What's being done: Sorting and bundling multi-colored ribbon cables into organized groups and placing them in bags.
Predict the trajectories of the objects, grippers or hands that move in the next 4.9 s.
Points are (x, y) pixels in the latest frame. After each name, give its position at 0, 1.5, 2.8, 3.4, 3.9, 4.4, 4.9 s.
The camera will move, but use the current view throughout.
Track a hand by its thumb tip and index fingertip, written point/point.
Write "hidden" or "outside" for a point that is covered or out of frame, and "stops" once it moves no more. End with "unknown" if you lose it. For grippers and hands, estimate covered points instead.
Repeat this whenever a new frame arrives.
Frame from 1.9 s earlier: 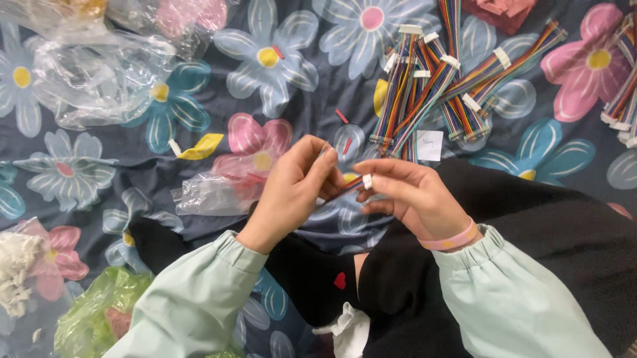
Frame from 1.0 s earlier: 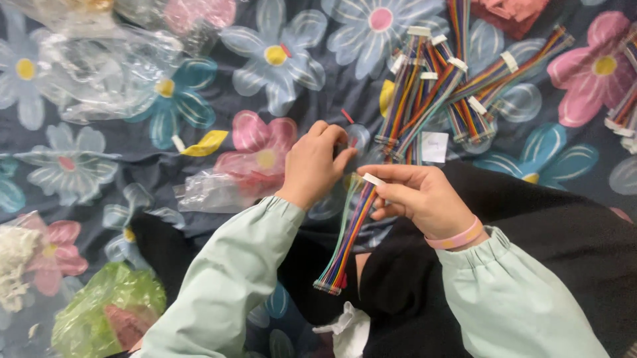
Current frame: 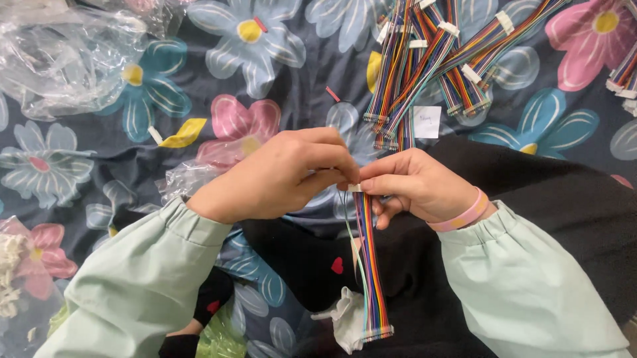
rainbow ribbon cable with white connectors: (367, 261) (392, 269) (393, 273) (395, 264) (378, 221) stops
left hand: (341, 175)/(345, 187) (335, 185)/(346, 193) (338, 185)/(341, 194) (338, 184)/(344, 187) (373, 182)/(361, 194) (367, 187)/(359, 200) (369, 188)/(352, 201)
right hand: (369, 190)/(354, 181) (356, 204)/(337, 207) (359, 207)/(341, 210) (355, 201)/(342, 200) (373, 160)/(363, 149) (367, 161)/(365, 151) (364, 161)/(363, 153)

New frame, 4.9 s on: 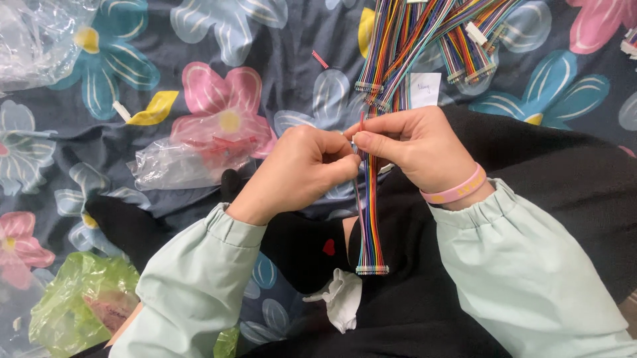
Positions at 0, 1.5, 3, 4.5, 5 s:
rainbow ribbon cable with white connectors: (368, 207) (374, 203) (378, 194) (369, 211) (372, 220)
small red plastic strip: (361, 122) (363, 112) (377, 103) (353, 132) (352, 141)
left hand: (359, 167)/(342, 181) (362, 184)/(357, 189) (367, 165)/(362, 160) (350, 123)/(352, 124) (349, 130)/(351, 134)
right hand: (354, 138)/(353, 130) (360, 130)/(357, 126) (377, 115)/(365, 121) (362, 146)/(351, 140) (360, 156)/(350, 155)

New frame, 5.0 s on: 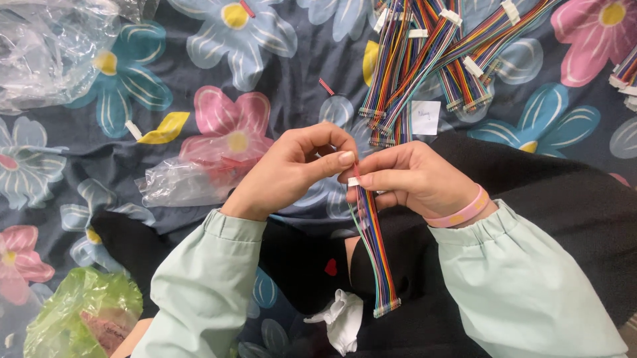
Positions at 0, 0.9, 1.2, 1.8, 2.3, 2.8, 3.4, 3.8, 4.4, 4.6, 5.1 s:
rainbow ribbon cable with white connectors: (374, 245) (380, 254) (380, 254) (389, 262) (376, 241) (364, 223) (362, 203) (364, 197) (355, 170) (358, 167) (361, 161)
small red plastic strip: (356, 169) (354, 176) (355, 178) (353, 181) (362, 156) (373, 138) hidden hidden hidden (394, 139) (396, 132)
left hand: (354, 159)/(355, 162) (356, 163)/(356, 167) (356, 166)/(357, 171) (351, 167)/(354, 171) (344, 154)/(342, 140) (360, 183)/(358, 191) (339, 173)/(337, 156) (355, 183)/(356, 181) (346, 165)/(347, 162) (348, 164)/(344, 166) (346, 165)/(351, 167)
right hand: (363, 181)/(353, 179) (364, 187)/(352, 186) (363, 187)/(353, 188) (359, 188)/(351, 192) (364, 167)/(357, 165) (371, 157)/(369, 151) (376, 139)/(370, 134) (378, 133)/(374, 129) (378, 146)/(369, 132) (382, 151)/(368, 133) (384, 139)/(365, 131)

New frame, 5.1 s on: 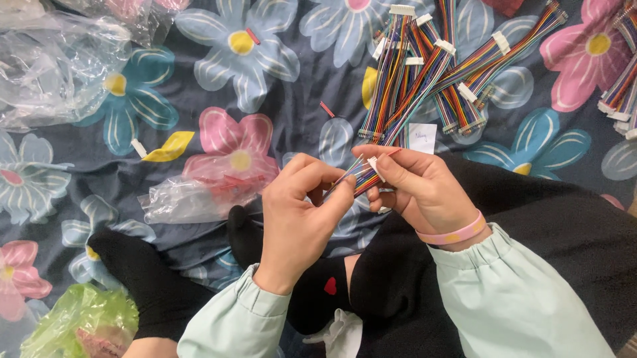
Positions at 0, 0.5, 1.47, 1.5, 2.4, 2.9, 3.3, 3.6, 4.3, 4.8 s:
rainbow ribbon cable with white connectors: (360, 179) (365, 182) (360, 192) (360, 192) (349, 189) (349, 193) (329, 218) (331, 223) (343, 202) (338, 236)
small red plastic strip: (393, 152) (393, 153) (383, 161) (382, 161) (343, 153) stops
left hand: (347, 183)/(352, 185) (354, 184)/(359, 185) (351, 187)/(354, 193) (352, 188)/(355, 194) (343, 186)/(345, 191) (342, 190)/(344, 192) (342, 182)/(343, 178) (348, 192)/(353, 182) (336, 182)/(339, 181) (342, 197)/(340, 203)
right hand: (382, 159)/(364, 150) (384, 155)/(360, 150) (375, 168)/(355, 163) (375, 170)/(354, 164) (364, 180)/(358, 173) (361, 182)/(356, 180) (363, 177)/(359, 162) (360, 177)/(357, 170) (370, 162)/(364, 161) (371, 163)/(360, 166)

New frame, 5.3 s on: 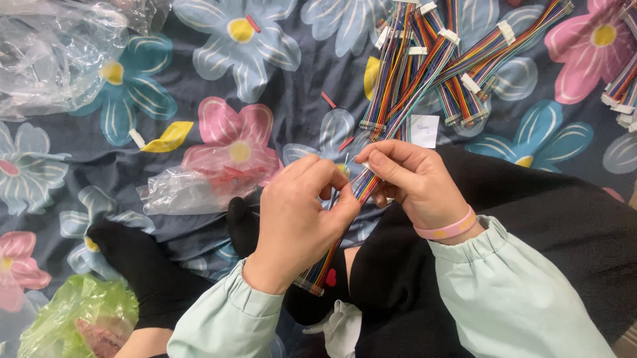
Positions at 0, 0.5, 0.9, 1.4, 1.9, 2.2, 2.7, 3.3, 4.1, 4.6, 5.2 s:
rainbow ribbon cable with white connectors: (338, 231) (336, 230) (334, 230) (337, 227) (348, 210) (346, 212) (334, 225) (336, 234) (335, 224) (336, 235) (330, 237)
left hand: (345, 190)/(341, 196) (344, 186)/(341, 195) (342, 184)/(341, 191) (347, 180)/(347, 188) (353, 181)/(347, 190) (353, 182)/(350, 191) (344, 175)/(346, 179) (347, 181)/(345, 186) (348, 178)/(349, 175) (346, 189)/(345, 190) (343, 189)/(340, 194)

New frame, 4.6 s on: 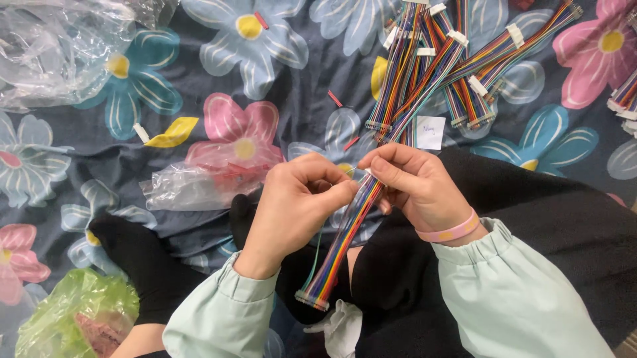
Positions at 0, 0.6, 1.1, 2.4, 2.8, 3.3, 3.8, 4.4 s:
rainbow ribbon cable with white connectors: (340, 239) (334, 241) (325, 241) (334, 230) (333, 233) (336, 237) (331, 241) (333, 236)
left hand: (351, 192)/(350, 193) (348, 193)/(345, 197) (348, 192)/(347, 196) (345, 180)/(352, 164) (346, 190)/(345, 194) (354, 192)/(353, 199) (353, 195)/(351, 201) (353, 185)/(352, 191)
right hand: (377, 160)/(368, 164) (371, 165)/(363, 167) (362, 174)/(355, 174) (378, 161)/(370, 163) (377, 163)/(368, 166) (376, 165)/(368, 167) (371, 172)/(363, 176) (375, 170)/(361, 172)

